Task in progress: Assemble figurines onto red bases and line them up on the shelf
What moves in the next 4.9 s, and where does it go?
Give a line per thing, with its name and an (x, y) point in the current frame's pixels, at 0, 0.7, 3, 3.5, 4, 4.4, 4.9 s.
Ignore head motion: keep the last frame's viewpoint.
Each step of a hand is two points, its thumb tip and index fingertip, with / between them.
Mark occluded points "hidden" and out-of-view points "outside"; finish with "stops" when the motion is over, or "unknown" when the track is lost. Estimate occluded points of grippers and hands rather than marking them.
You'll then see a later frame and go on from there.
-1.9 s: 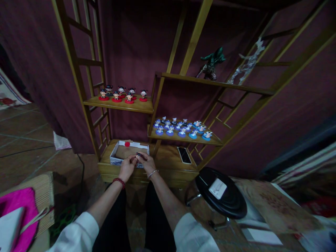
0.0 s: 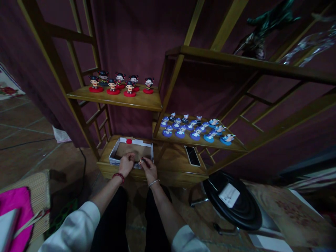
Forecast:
small black-haired figurine: (141, 162) (141, 161) (140, 163) (138, 169) (135, 180) (132, 184) (129, 185)
round red base: (129, 141) (130, 140) hidden (128, 158) (129, 179) (128, 185) (124, 185)
left hand: (132, 158)/(135, 155) (134, 148)/(135, 145) unknown
right hand: (141, 161)/(142, 158) (141, 160)/(141, 157) (139, 162)/(139, 160) (137, 169)/(137, 165) (135, 179)/(135, 175) (132, 184)/(133, 180) (129, 186)/(129, 181)

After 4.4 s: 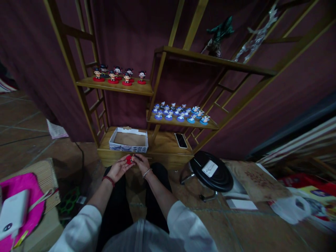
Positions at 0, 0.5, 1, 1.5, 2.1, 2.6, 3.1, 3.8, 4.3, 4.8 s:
small black-haired figurine: (133, 158) (131, 157) (130, 157) (131, 156) (129, 153) (129, 149) (132, 146) (134, 143) (133, 141) (132, 140)
round red base: (129, 160) (126, 159) (126, 159) (127, 157) (124, 157) (124, 153) (127, 152) (128, 149) (128, 146) (127, 145)
left hand: (128, 161)/(130, 156) (123, 162)/(126, 153) (124, 161)/(126, 154) (125, 158)/(127, 153) (123, 158)/(126, 154) (122, 153)/(124, 150) (125, 151)/(128, 150) (126, 150)/(127, 145) (125, 148)/(126, 143) (124, 146)/(125, 143)
right hand: (133, 157)/(133, 156) (131, 156)/(131, 154) (131, 157)/(131, 154) (132, 155)/(133, 153) (129, 150)/(129, 150) (129, 148)/(130, 146) (131, 146)/(132, 144) (134, 143)/(133, 139) (133, 142)/(133, 137) (132, 140)/(131, 135)

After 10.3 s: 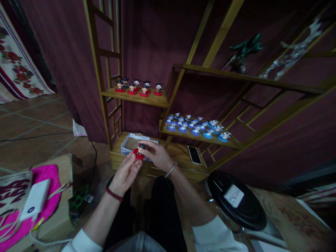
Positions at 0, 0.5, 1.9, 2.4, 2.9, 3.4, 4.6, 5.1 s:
small black-haired figurine: (140, 149) (140, 153) (141, 141) (143, 132) (149, 124) (151, 114) (155, 94) (157, 92)
round red base: (138, 154) (139, 159) (140, 147) (143, 137) (148, 129) (150, 120) (155, 99) (155, 98)
left hand: (136, 154)/(137, 152) (135, 159)/(138, 156) (135, 148)/(137, 145) (139, 138)/(141, 135) (143, 129)/(144, 127) (146, 118)/(143, 118) (146, 106)/(151, 97) (148, 106)/(154, 96)
right hand: (141, 151)/(137, 142) (141, 155)/(136, 147) (141, 153)/(141, 132) (142, 143)/(141, 132) (147, 132)/(146, 123) (148, 123)/(149, 113) (152, 101)/(156, 87) (154, 99)/(158, 84)

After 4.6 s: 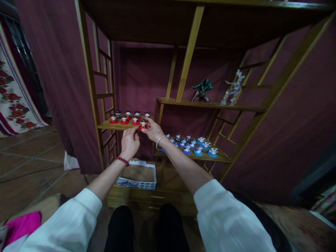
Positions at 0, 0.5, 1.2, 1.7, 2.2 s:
left hand: (136, 136)/(140, 127) (138, 135)/(142, 126) (145, 132)/(144, 128) stops
right hand: (142, 130)/(143, 118) (143, 128)/(145, 115) (144, 125)/(148, 114) stops

